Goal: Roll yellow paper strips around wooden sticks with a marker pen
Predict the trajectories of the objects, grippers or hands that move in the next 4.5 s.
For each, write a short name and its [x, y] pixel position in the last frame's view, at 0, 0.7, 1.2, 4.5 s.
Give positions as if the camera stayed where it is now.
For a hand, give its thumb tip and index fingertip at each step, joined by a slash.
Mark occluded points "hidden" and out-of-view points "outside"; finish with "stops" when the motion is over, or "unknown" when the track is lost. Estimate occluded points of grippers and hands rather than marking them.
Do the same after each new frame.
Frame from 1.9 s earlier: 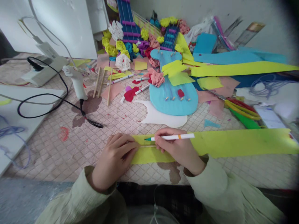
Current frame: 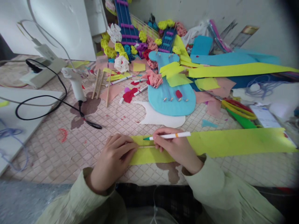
white marker pen with green tip: [168, 136] [181, 132] [245, 141] [256, 172]
thin wooden stick: [147, 147] [147, 147] [152, 147] [125, 97]
left hand: [135, 148]/[139, 149] [135, 148]/[139, 149] [134, 148]/[138, 148] [131, 101]/[128, 103]
right hand: [153, 136]/[152, 139] [166, 128]/[164, 131] [226, 128]/[224, 131] [243, 162]/[240, 159]

